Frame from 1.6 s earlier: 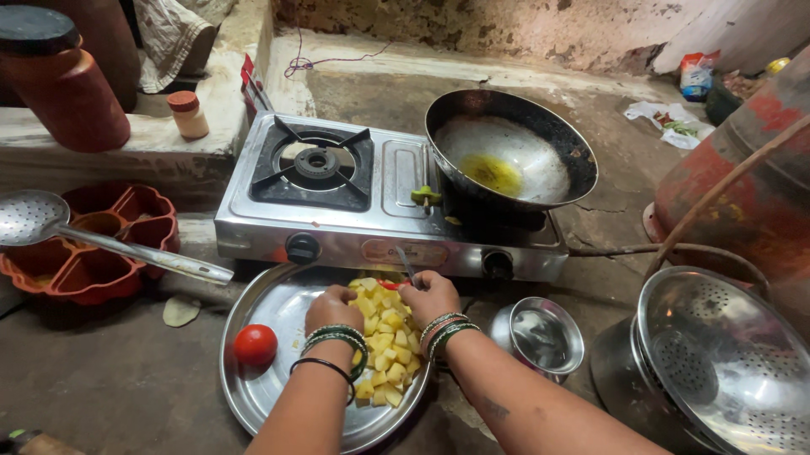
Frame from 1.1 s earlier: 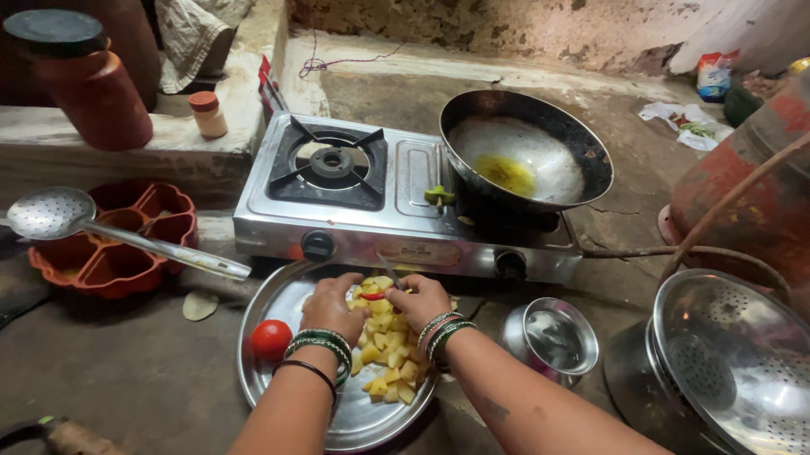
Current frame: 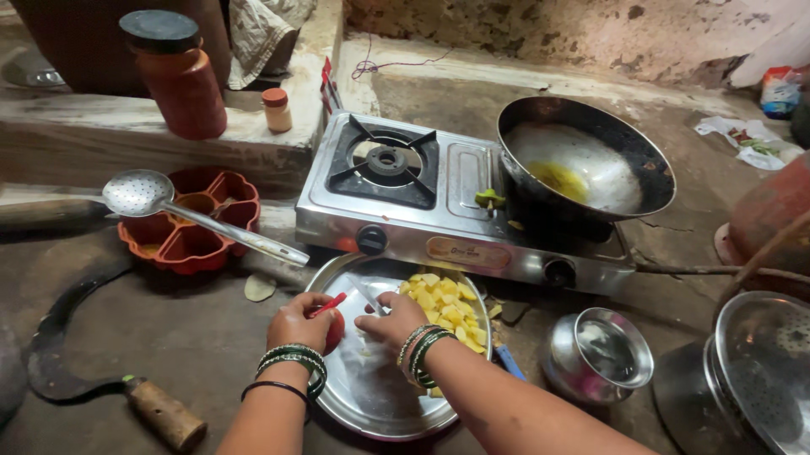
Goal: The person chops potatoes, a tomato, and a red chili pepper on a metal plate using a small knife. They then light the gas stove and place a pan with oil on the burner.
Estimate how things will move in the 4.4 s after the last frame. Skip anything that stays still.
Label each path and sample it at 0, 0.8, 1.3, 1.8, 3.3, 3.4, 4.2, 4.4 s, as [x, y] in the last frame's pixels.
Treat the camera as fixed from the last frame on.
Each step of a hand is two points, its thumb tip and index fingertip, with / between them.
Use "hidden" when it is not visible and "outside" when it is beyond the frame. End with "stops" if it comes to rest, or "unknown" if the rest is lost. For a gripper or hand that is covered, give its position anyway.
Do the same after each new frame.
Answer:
red tomato: [334, 329] [323, 333] [358, 294] stops
red chili pepper: [329, 305] [316, 285] [326, 290] [335, 311] [324, 310] [325, 314] hidden hidden
small blue-handled knife: [376, 306] [333, 323] [379, 279] [343, 297] [334, 304] hidden hidden hidden
left hand: [333, 313]/[327, 304] [315, 296]/[311, 287] [325, 300]/[321, 288] [334, 321]/[336, 309] [320, 309]/[317, 309] [318, 317]/[319, 318] [326, 316]/[329, 319] [326, 319]/[327, 322]
right hand: [355, 322]/[367, 312] [314, 354]/[339, 320] [361, 285]/[383, 283] [345, 312]/[339, 306] [342, 308]/[353, 342] [337, 310]/[343, 344] [332, 309]/[334, 334] [329, 311]/[336, 339]

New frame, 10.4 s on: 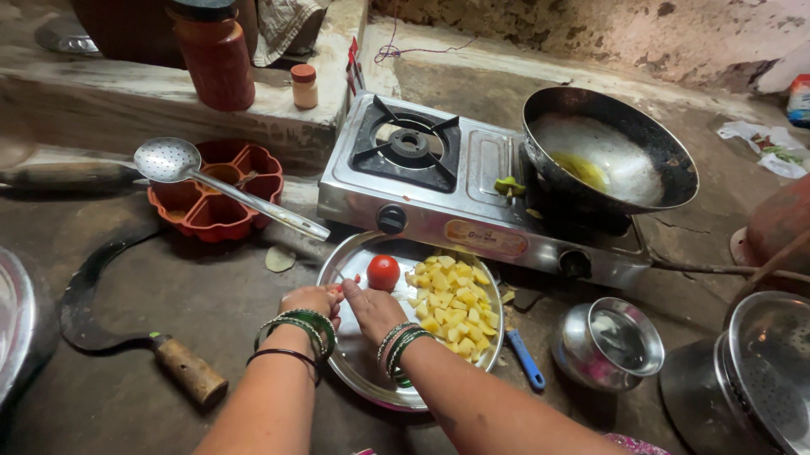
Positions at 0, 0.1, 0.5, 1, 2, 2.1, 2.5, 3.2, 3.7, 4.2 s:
red chili pepper: [334, 289] hidden hidden hidden [364, 303] [364, 303] [369, 303] hidden hidden hidden
small blue-handled knife: [344, 282] [348, 282] [347, 280] [359, 283] [384, 290] [392, 289] [400, 286] [403, 279] [405, 278] [418, 274]
left hand: [337, 294]/[342, 285] [336, 292]/[341, 285] [348, 289]/[347, 289] [347, 289]/[346, 296] [339, 299]/[335, 288] [346, 303]/[342, 287] [371, 316]/[370, 292] [350, 297]/[355, 295] [347, 299]/[355, 293] [355, 294]/[355, 265]
right hand: [348, 282]/[351, 314] [346, 288]/[358, 319] [354, 281]/[352, 307] [349, 282]/[343, 306] [387, 307]/[388, 290] [393, 303]/[390, 289] [396, 299]/[394, 291] [397, 292]/[395, 288] [400, 294]/[398, 289] [419, 291]/[417, 273]

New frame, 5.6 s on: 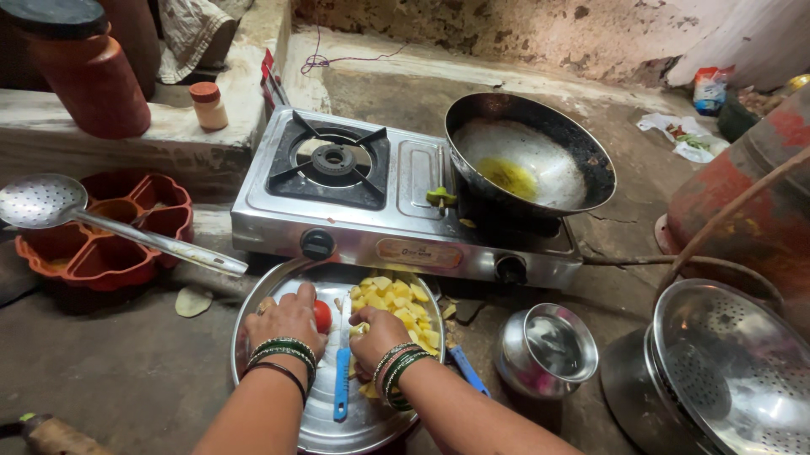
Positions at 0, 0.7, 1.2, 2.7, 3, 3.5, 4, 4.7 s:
red tomato: [318, 316] [289, 300] [216, 303] [198, 302] [196, 304] [207, 302] [195, 303] [195, 303]
small blue-handled knife: [343, 355] [343, 355] [343, 355] [343, 355] [343, 355] [343, 355] [343, 355] [343, 332]
left hand: [323, 340]/[306, 296] [306, 315]/[273, 284] [234, 312]/[191, 293] [205, 320]/[169, 296] [207, 321]/[168, 297] [221, 312]/[196, 289] [312, 307]/[299, 287] [343, 357]/[331, 351]
right hand: [356, 341]/[350, 324] [346, 337]/[343, 326] [334, 339]/[331, 331] [323, 328]/[318, 323] [326, 326]/[321, 320] [351, 311]/[344, 308] [387, 308]/[386, 297] [395, 316]/[394, 309]

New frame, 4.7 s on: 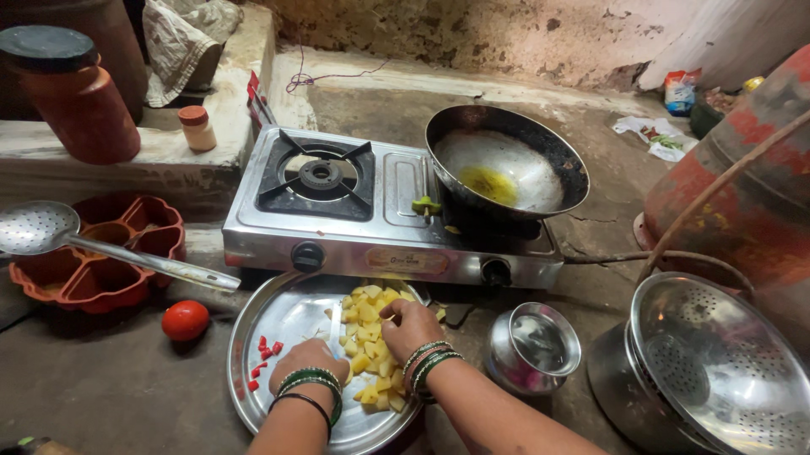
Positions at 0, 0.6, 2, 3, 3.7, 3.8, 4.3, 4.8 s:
small blue-handled knife: [334, 340] [273, 339] [222, 358] stops
steel gas lighter with green grip: [427, 192] [427, 192] [427, 192] [427, 192] [429, 182] [427, 182] [423, 203] [378, 193]
left hand: [336, 365]/[324, 360] [279, 350]/[257, 350] [298, 281]/[278, 279] [339, 258]/[314, 235] [308, 258]/[301, 265] [308, 258]/[301, 265] [306, 265]/[305, 272] [304, 272]/[308, 281]
right hand: [385, 321]/[384, 315] [380, 324]/[378, 317] [374, 283]/[372, 280] [422, 265]/[424, 226] [426, 234]/[409, 201] [424, 227]/[409, 201] [421, 231]/[411, 226] [372, 263]/[372, 216]

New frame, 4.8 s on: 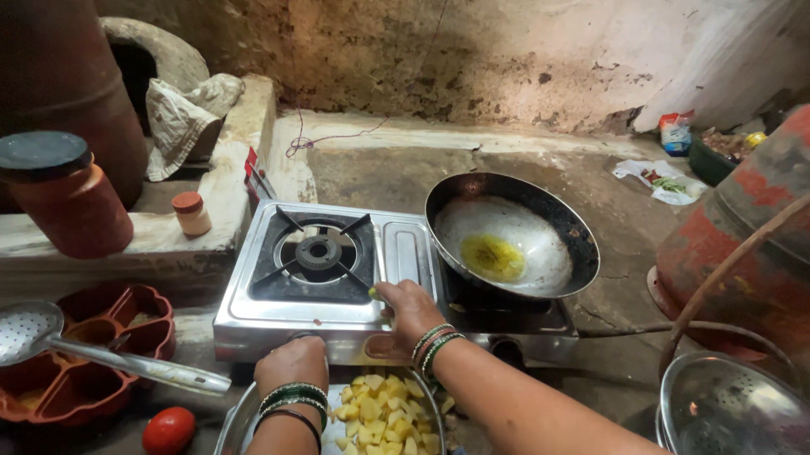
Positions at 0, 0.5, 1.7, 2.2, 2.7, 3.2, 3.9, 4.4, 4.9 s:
steel gas lighter with green grip: [381, 270] [340, 284] [337, 289] [338, 290] [338, 290] [347, 281] [346, 288] [355, 283] [364, 279]
left hand: [305, 355]/[310, 364] [310, 357]/[313, 364] [308, 350]/[311, 358] [316, 349]/[307, 359] [318, 350]/[292, 361] [317, 356]/[288, 348] [323, 356]/[289, 348] [313, 340]/[278, 343] [304, 341]/[274, 338]
right hand: [378, 341]/[375, 290] [373, 338]/[345, 319] [367, 337]/[345, 321] [372, 338]/[348, 326] [370, 339]/[347, 326] [370, 337]/[350, 322] [378, 342]/[355, 325] [375, 344]/[362, 315] [375, 349]/[366, 314]

